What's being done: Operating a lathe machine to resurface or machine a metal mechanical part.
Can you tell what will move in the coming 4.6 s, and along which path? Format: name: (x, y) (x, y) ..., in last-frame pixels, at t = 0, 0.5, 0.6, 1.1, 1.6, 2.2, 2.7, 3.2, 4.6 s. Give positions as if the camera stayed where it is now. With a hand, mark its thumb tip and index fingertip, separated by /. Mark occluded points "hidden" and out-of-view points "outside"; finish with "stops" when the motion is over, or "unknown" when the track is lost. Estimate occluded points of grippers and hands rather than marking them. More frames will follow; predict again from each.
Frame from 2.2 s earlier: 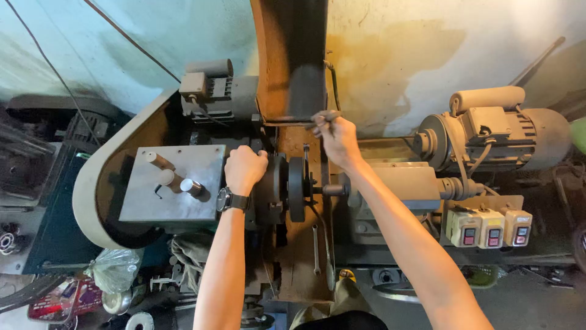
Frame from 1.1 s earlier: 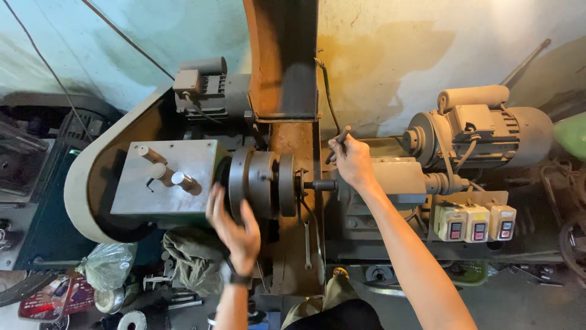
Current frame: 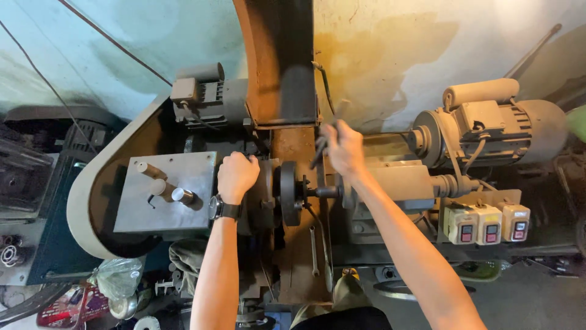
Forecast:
metal rod: (328, 138) (303, 128) (318, 124) (335, 150) (362, 185) (314, 272) (322, 272) stops
silver combination wrench: (314, 251) (314, 251) (314, 251) (314, 251) (314, 251) (313, 235) (317, 219) (321, 203) (318, 201)
left hand: (253, 157)/(241, 165) (255, 157)/(240, 165) (255, 156)/(239, 165) (257, 238)/(240, 225) (255, 157)/(239, 147) (254, 146)/(241, 155) (255, 146)/(241, 153) (255, 149)/(241, 157) (242, 189)/(223, 176)
right hand: (329, 127)/(328, 131) (299, 125)/(304, 135) (317, 115)/(317, 123) (334, 140)/(332, 141) (379, 167)/(369, 165) (310, 247)/(307, 236) (293, 245)/(298, 239) (324, 202)/(324, 192) (319, 202)/(318, 195)

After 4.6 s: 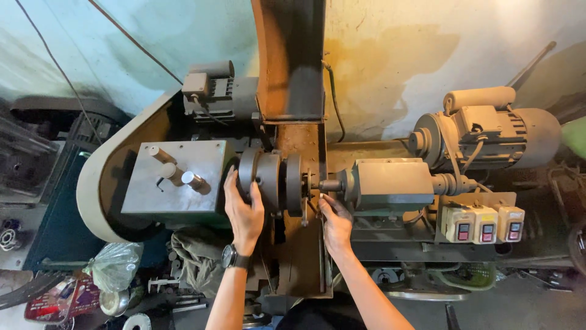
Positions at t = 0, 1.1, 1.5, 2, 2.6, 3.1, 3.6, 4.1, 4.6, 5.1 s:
metal rod: (328, 266) (328, 266) (328, 266) (328, 266) hidden hidden (326, 265) (321, 208) (313, 132) (323, 131)
silver combination wrench: (322, 202) (324, 205) (324, 201) (316, 202) (315, 252) (305, 258) stops
left hand: (253, 182)/(235, 169) (256, 175)/(239, 164) (258, 182)/(240, 167) (256, 174)/(241, 163) (260, 164)/(246, 158) (258, 147)/(243, 149) (261, 233)/(242, 221) (260, 151)/(249, 150) (261, 153)/(245, 158) (262, 151)/(246, 159)
right hand: (323, 202)/(322, 195) (325, 205)/(324, 200) (326, 200)/(325, 193) (316, 200)/(313, 196) (315, 230)/(316, 224) (314, 236)/(315, 232) (322, 253)/(322, 253) (354, 265)/(350, 257) (306, 133)/(312, 141) (318, 127)/(318, 133)

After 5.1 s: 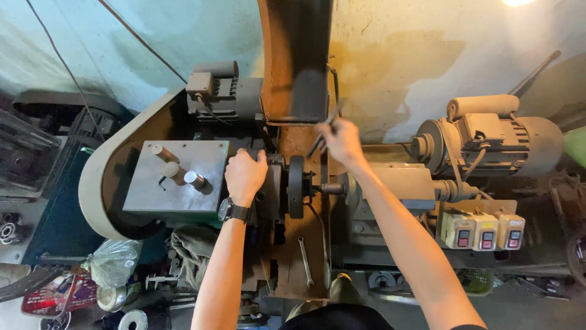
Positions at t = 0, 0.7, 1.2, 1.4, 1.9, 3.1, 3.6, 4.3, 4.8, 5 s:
metal rod: (325, 133) (353, 140) (347, 139) (347, 140) (354, 139) (293, 251) (369, 161) (371, 156) stops
round lathe chuck with metal workpiece: (270, 185) (273, 181) (268, 176) (266, 182) (263, 181) (255, 187) (255, 187) (268, 184) stops
metal handwheel with knob: (247, 322) (247, 322) (247, 322) (247, 322) (247, 322) (237, 306) (251, 319) stops
left hand: (263, 151)/(247, 158) (261, 221)/(238, 210) (254, 182)/(236, 169) (258, 227)/(238, 214) (256, 175)/(240, 164) (228, 300)/(213, 305) (250, 228)/(236, 209) (256, 205)/(237, 191) (264, 153)/(248, 143) (256, 184)/(238, 168)
right hand: (320, 128)/(319, 134) (343, 140)/(344, 141) (338, 139)/(340, 142) (338, 140)/(339, 143) (347, 136)/(347, 141) (296, 254)/(292, 255) (366, 155)/(363, 156) (360, 150)/(358, 154) stops

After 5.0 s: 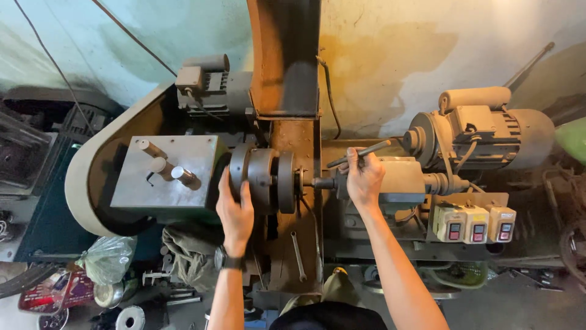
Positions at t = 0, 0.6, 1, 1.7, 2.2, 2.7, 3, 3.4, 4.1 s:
metal rod: (359, 154) (304, 133) (314, 128) (353, 145) (351, 147) (351, 145) (361, 147) (337, 219) (378, 156)
round lathe chuck with metal workpiece: (258, 181) (262, 185) (261, 185) (261, 183) (258, 182) (258, 185) (258, 182) (246, 184) (246, 184)
metal handwheel with knob: (247, 323) (247, 323) (247, 323) (247, 323) (247, 323) (247, 323) (247, 323) (225, 305) (229, 307)
left hand: (246, 182)/(228, 167) (255, 150)/(241, 158) (255, 150)/(240, 159) (249, 211)/(226, 200) (249, 200)/(231, 189) (256, 153)/(238, 152) (251, 198)/(232, 186) (210, 303)/(194, 319) (223, 298)/(204, 311)
right hand: (350, 149)/(349, 153) (298, 134)/(302, 144) (304, 131)/(306, 139) (346, 141)/(343, 146) (343, 141)/(341, 147) (343, 141)/(342, 147) (354, 141)/(352, 146) (333, 214)/(324, 215) (372, 152)/(363, 153)

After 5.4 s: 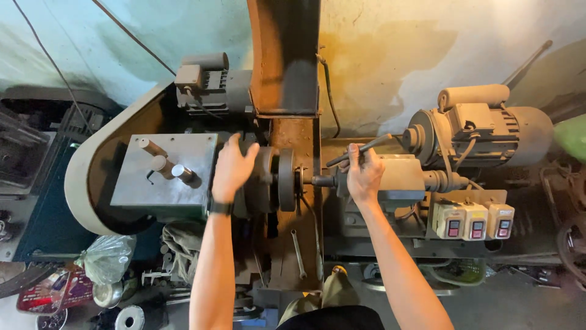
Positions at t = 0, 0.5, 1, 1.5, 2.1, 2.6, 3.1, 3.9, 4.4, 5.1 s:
metal rod: (359, 150) (380, 169) (312, 234) (366, 148) (362, 145) (360, 148) (325, 136) (349, 137) (349, 148) (349, 148)
metal handwheel with knob: (242, 313) (242, 313) (232, 303) (228, 303) (232, 301) (239, 299) stops
left hand: (254, 141)/(237, 128) (237, 261)/(231, 250) (220, 299)/(210, 308) (224, 283)/(210, 301) (250, 143)/(237, 147) (250, 215)/(230, 206) (251, 144)/(242, 150) (247, 161)/(233, 154) (251, 165)/(235, 148) (242, 205)/(215, 193)
right hand: (352, 144)/(349, 150) (379, 163)/(369, 165) (305, 231)/(297, 232) (363, 141)/(360, 145) (354, 138)/(352, 147) (354, 143)/(350, 150) (326, 125)/(321, 128) (340, 134)/(337, 139) (342, 142)/(340, 149) (342, 143)/(340, 149)

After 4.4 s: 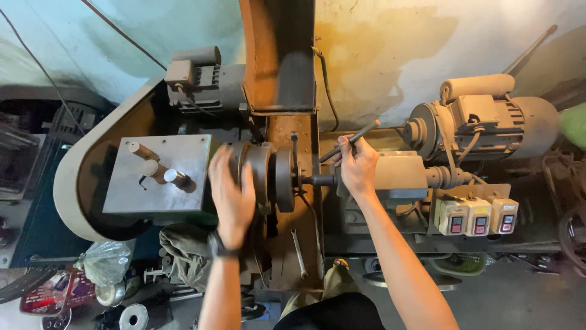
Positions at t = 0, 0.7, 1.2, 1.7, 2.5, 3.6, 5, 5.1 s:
metal rod: (349, 142) (349, 142) (306, 129) (327, 110) (348, 135) (306, 118) (347, 132) (348, 133)
left hand: (247, 166)/(229, 149) (241, 207)/(211, 196) (250, 143)/(237, 151) (252, 141)/(235, 149) (246, 217)/(224, 208) (256, 140)/(241, 149) (248, 208)/(229, 197) (252, 235)/(241, 225)
right hand: (341, 137)/(340, 143) (342, 137)/(339, 143) (303, 121)/(304, 131) (320, 109)/(318, 114) (339, 132)/(338, 138) (297, 118)/(300, 127) (340, 128)/(339, 133) (340, 129)/(340, 134)

